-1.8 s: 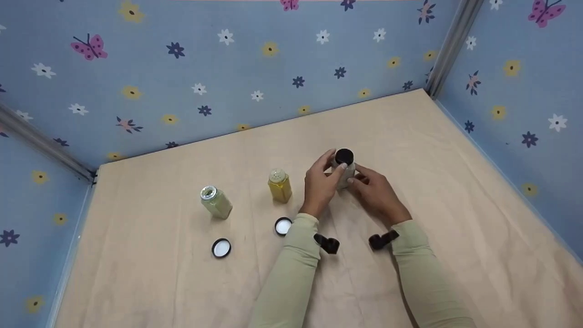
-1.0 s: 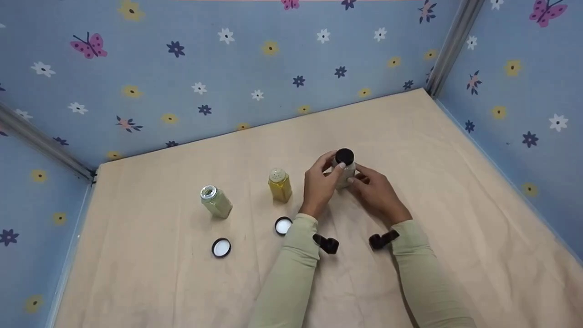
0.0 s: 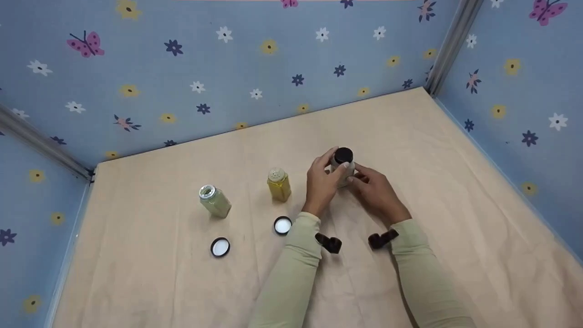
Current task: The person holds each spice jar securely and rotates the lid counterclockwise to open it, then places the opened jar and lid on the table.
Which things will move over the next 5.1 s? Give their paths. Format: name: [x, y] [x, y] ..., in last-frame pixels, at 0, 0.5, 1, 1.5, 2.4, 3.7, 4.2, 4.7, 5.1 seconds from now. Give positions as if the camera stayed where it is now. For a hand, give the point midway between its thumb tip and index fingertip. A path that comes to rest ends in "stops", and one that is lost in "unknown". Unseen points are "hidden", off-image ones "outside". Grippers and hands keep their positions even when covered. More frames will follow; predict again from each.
black jar lid with white lining: [343, 156] [342, 153] [337, 153] [330, 158] [331, 170] [331, 190] [329, 193] [329, 198] [330, 202]
left hand: [336, 151] [335, 149] [329, 149] [324, 154] [325, 165] [326, 184] [326, 186] [327, 191] [328, 194]

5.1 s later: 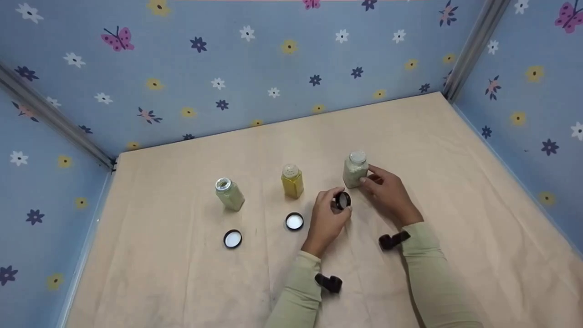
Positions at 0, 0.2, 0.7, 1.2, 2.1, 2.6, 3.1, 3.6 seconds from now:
black jar lid with white lining: [343, 200] [342, 202] [345, 204] [347, 208] [351, 212] stops
left hand: [340, 193] [340, 195] [341, 196] [344, 201] [345, 207] stops

